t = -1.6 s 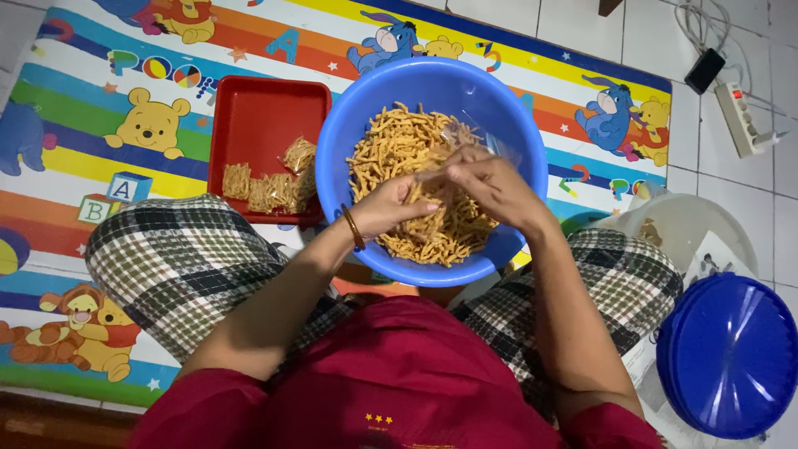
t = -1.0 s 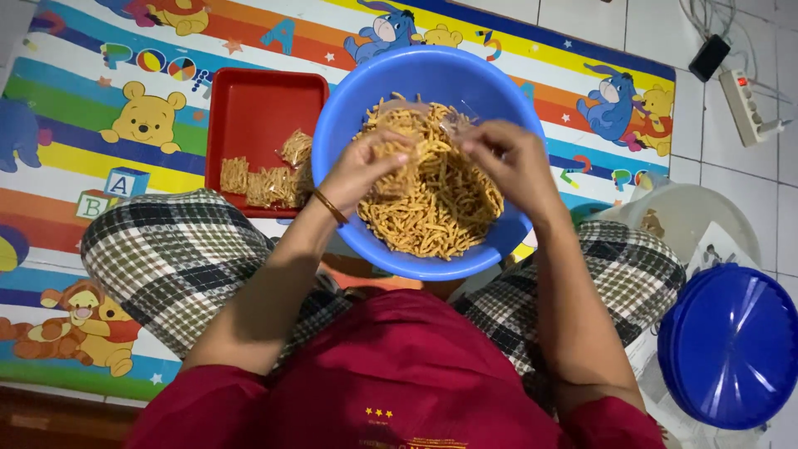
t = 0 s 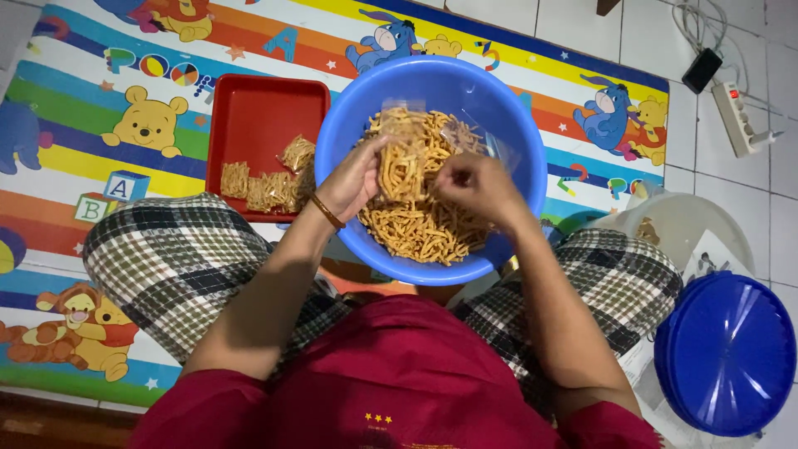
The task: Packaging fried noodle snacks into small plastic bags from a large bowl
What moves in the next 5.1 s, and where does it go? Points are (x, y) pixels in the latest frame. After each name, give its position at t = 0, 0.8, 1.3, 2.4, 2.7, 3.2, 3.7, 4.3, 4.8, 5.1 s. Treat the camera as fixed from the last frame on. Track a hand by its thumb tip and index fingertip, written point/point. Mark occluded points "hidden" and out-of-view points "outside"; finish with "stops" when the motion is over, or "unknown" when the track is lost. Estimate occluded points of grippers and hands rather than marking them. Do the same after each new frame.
small clear plastic bag of noodle snacks: (403, 160) (431, 208) (429, 208) (392, 147) (395, 148) (427, 205) (399, 159) (401, 155) (402, 160) (402, 163)
fried noodle stick: hidden hidden hidden (435, 196) (438, 178) (452, 174) (466, 170) hidden hidden hidden
left hand: (383, 134)/(403, 137) (424, 242)/(435, 190) (422, 241)/(436, 195) (398, 150)/(398, 130) (381, 117)/(399, 120) (436, 166)/(444, 180) (405, 174)/(406, 151) (405, 159)/(404, 148) (396, 132)/(406, 120) (385, 136)/(407, 131)
right hand: (444, 189)/(444, 187) (450, 182)/(453, 175) (448, 183)/(447, 196) (445, 200)/(441, 195) (453, 184)/(451, 178) (483, 151)/(480, 128) (480, 161)/(478, 144) (439, 217)/(455, 210) (469, 205)/(473, 201) (442, 217)/(453, 209)

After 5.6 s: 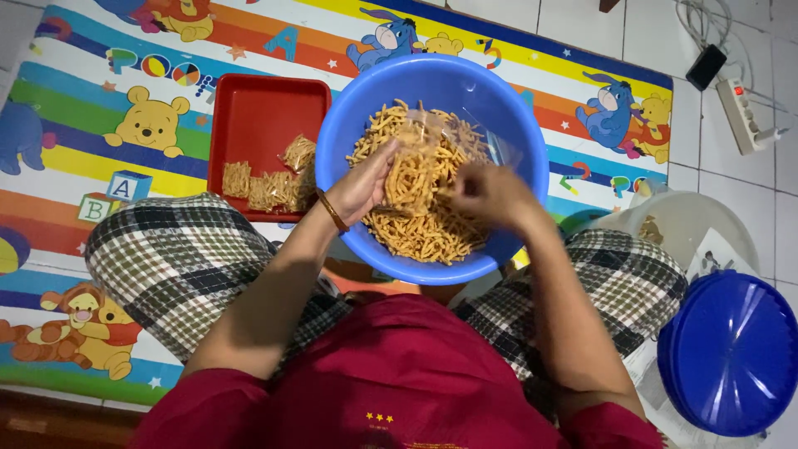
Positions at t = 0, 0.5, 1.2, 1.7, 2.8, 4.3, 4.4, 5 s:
small clear plastic bag of noodle snacks: (413, 172) (426, 210) (424, 217) (425, 218) (421, 210) (418, 214) (420, 215) (423, 209)
fried noodle stick: (445, 192) (459, 174) hidden hidden hidden hidden hidden hidden
left hand: (401, 131)/(416, 135) (429, 173)/(436, 174) (431, 187)/(445, 186) (437, 237)/(447, 215) (432, 218)/(435, 196) (433, 190)/(442, 186) (437, 188)/(444, 184) (429, 181)/(435, 168)
right hand: (458, 203)/(461, 200) (471, 170)/(472, 161) (445, 200)/(444, 192) (444, 199)/(441, 190) (451, 176)/(431, 161) (432, 168)/(406, 140) (435, 166)/(407, 138) (435, 171)/(440, 164)

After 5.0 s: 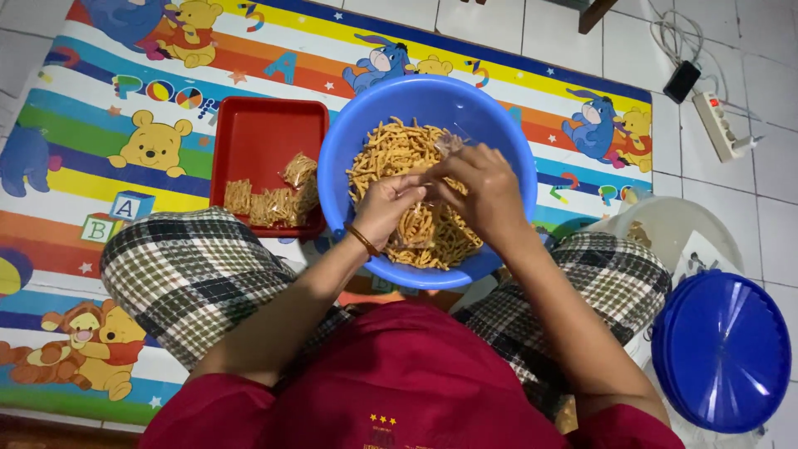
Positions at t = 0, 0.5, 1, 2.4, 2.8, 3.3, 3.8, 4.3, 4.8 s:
small clear plastic bag of noodle snacks: (418, 220) (431, 228) (431, 236) (433, 234) (437, 232) (439, 235) (443, 227) stops
left hand: (423, 194)/(428, 181) (431, 214)/(444, 199) (443, 211)/(460, 198) (437, 207)/(446, 194) (440, 205)/(430, 208) (441, 202)/(433, 205) (439, 206)/(444, 196) (438, 200)/(448, 194) (424, 198)/(432, 211)
right hand: (428, 183)/(432, 176) (448, 179)/(461, 187) (561, 208)/(562, 210) (631, 246)/(630, 239) (682, 300)/(715, 250) (443, 212)/(448, 201) (459, 203)/(461, 199) (462, 211)/(460, 206) (470, 207)/(463, 215)

